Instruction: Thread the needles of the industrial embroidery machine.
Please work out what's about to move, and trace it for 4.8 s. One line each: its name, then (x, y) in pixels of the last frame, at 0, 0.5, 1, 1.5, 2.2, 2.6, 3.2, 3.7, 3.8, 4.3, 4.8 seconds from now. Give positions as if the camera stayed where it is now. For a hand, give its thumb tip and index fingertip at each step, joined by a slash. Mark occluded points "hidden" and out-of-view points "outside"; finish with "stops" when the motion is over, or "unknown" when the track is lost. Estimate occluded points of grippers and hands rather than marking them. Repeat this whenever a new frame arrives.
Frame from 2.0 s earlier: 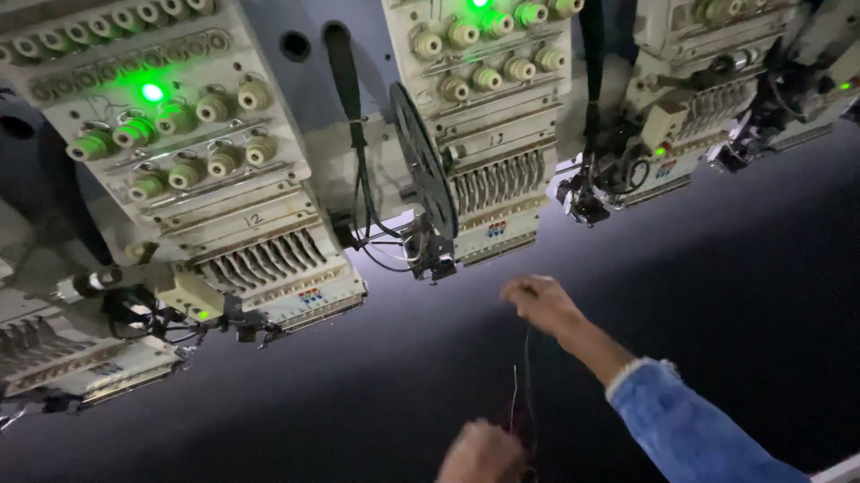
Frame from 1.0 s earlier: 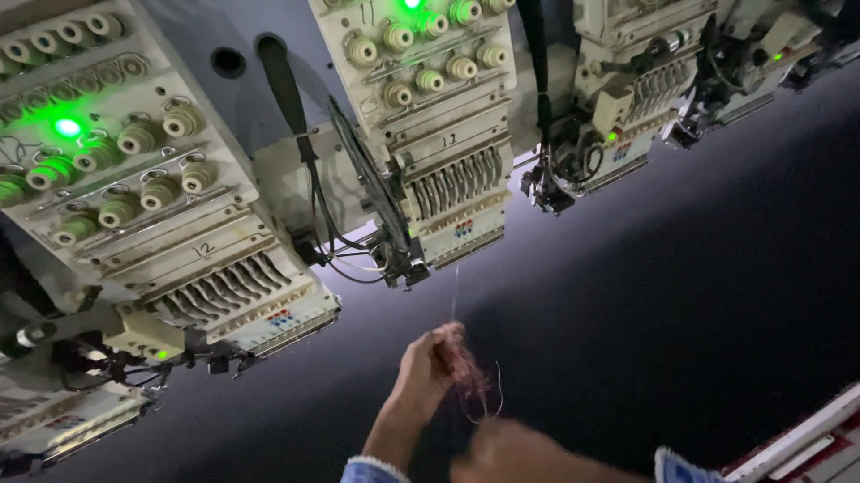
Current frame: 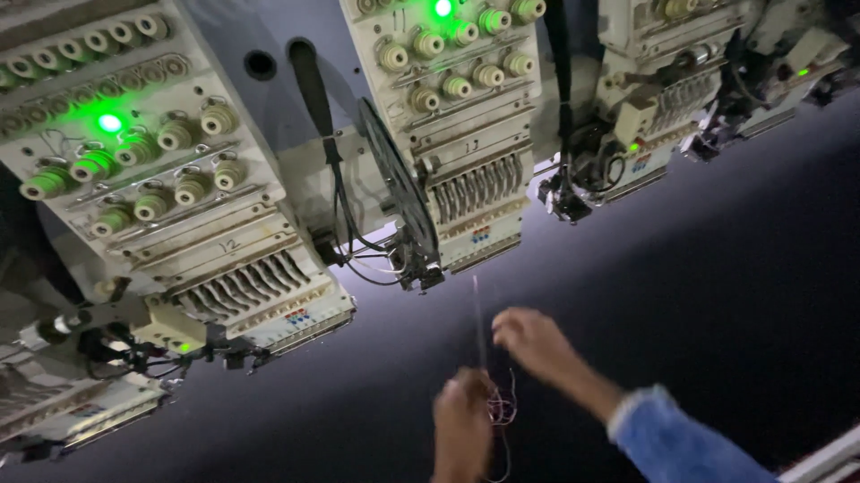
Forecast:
tangled bunch of pink and white thread: (497, 402) (478, 400) (504, 420) (500, 425) outside hidden hidden hidden hidden hidden hidden
left hand: (481, 393)/(497, 389) (473, 358)/(491, 371) (529, 444)/(527, 450) (469, 428)/(475, 440) outside unknown
right hand: (500, 327)/(492, 337) (487, 426)/(491, 424) (492, 279)/(490, 286) (470, 262)/(469, 262) outside unknown

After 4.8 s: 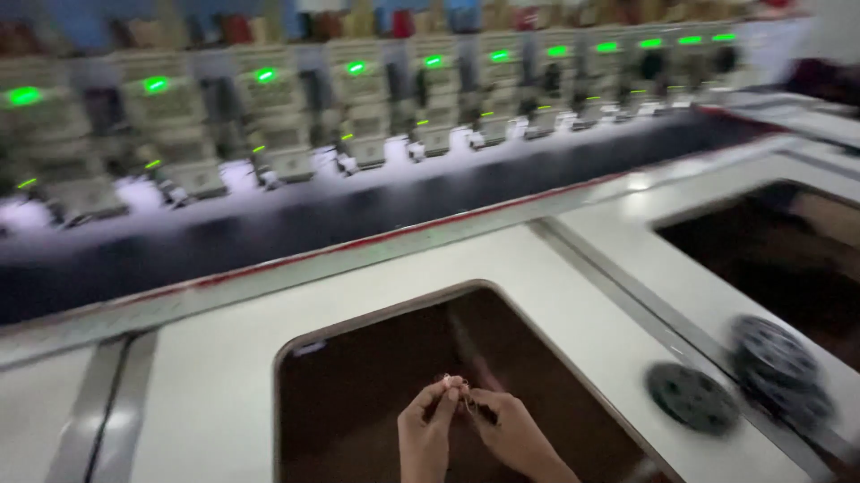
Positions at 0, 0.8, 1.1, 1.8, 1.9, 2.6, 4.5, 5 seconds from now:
tangled bunch of pink and white thread: (461, 393) (339, 272) (321, 246) (283, 203) (284, 201) (287, 201) (310, 244) (311, 236)
left hand: (458, 392)/(466, 384) (333, 265)/(336, 276) (311, 244)/(321, 246) (280, 200)/(288, 205) (282, 199)/(290, 203) (283, 198)/(290, 203) (308, 239)/(305, 247) (317, 237)/(319, 239)
right hand: (466, 408)/(450, 397) (344, 263)/(345, 271) (326, 240)/(332, 246) (313, 200)/(311, 201) (310, 194)/(310, 195) (317, 192)/(325, 192) (312, 192)/(309, 195) (310, 185)/(309, 191)

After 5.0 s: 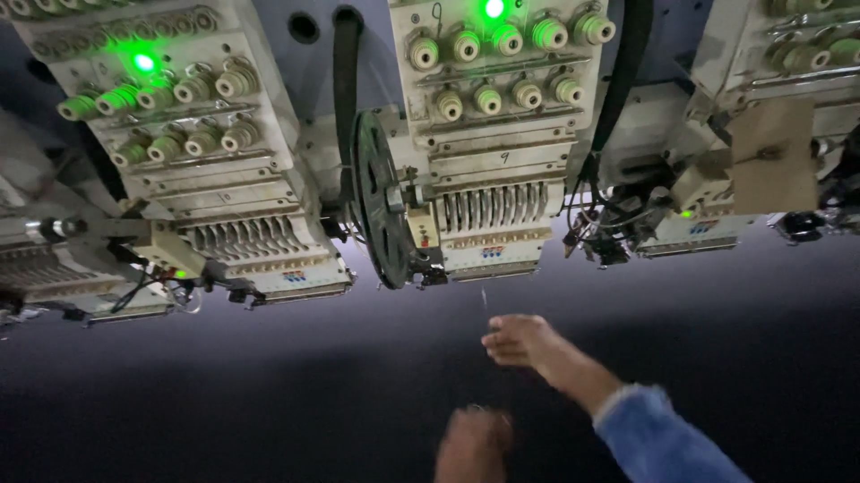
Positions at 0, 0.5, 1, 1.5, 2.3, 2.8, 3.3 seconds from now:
tangled bunch of pink and white thread: (481, 419) (487, 419) (496, 440) (497, 415) (497, 432) (493, 435) (481, 441)
left hand: (498, 430)/(500, 427) (473, 347)/(485, 350) (478, 431)/(475, 443) (475, 357)/(487, 361) (524, 454)/(514, 465) (466, 431)/(473, 443) (440, 423)/(455, 431)

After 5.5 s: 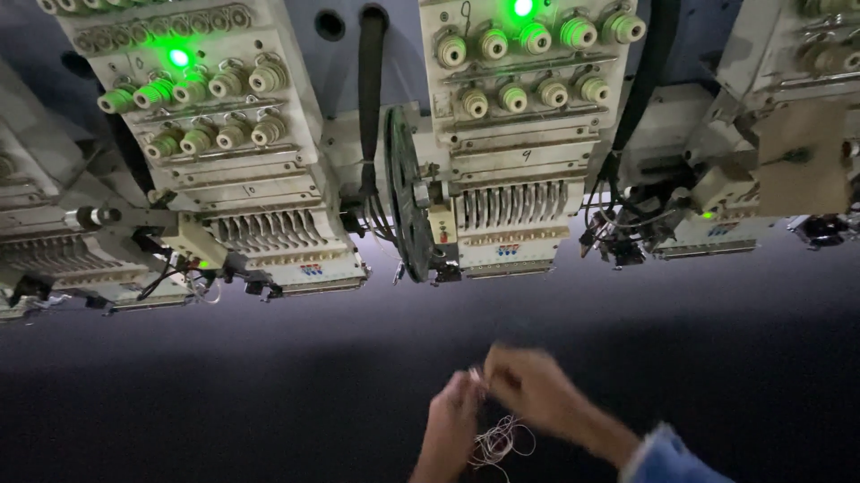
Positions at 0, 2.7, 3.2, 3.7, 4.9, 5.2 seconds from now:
tangled bunch of pink and white thread: (494, 437) hidden (486, 471) (451, 417) (289, 456) (295, 468)
right hand: (491, 382)/(496, 392) (407, 300)/(419, 251) (447, 314)/(446, 295) (451, 320)/(467, 289) (223, 366)/(214, 324) (211, 361)/(217, 314)

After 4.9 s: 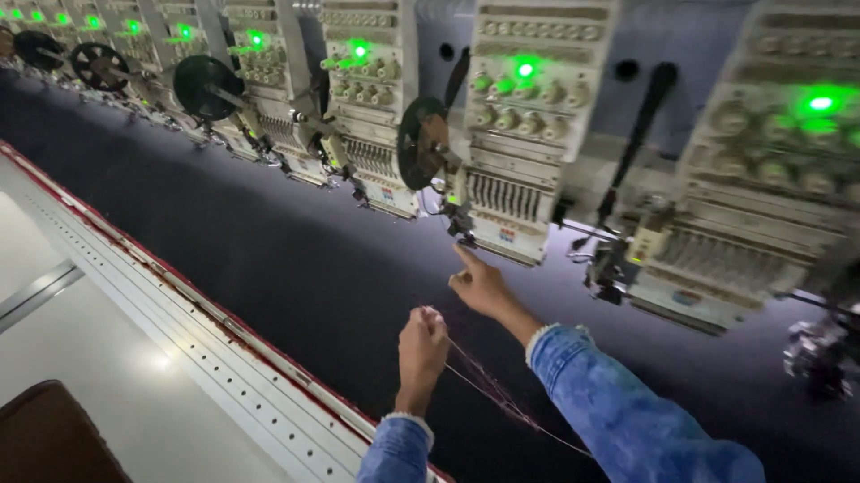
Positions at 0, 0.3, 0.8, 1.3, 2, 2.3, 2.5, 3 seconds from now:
tangled bunch of pink and white thread: (473, 369) (478, 379) (497, 389) (503, 396) (513, 401) (515, 382) (514, 387) (517, 392)
left hand: (435, 317)/(431, 313) (443, 310)/(444, 305) (449, 325)/(452, 316) (455, 335)/(460, 326) (476, 291)/(474, 292) (479, 246)/(478, 252) (486, 245)/(484, 256) (491, 257)/(490, 262)
right hand: (451, 279)/(455, 246) (452, 270)/(462, 240) (448, 244)/(467, 223) (485, 299)/(505, 271) (492, 299)/(511, 268) (497, 298)/(511, 266) (494, 299)/(511, 268) (510, 309)/(514, 285)

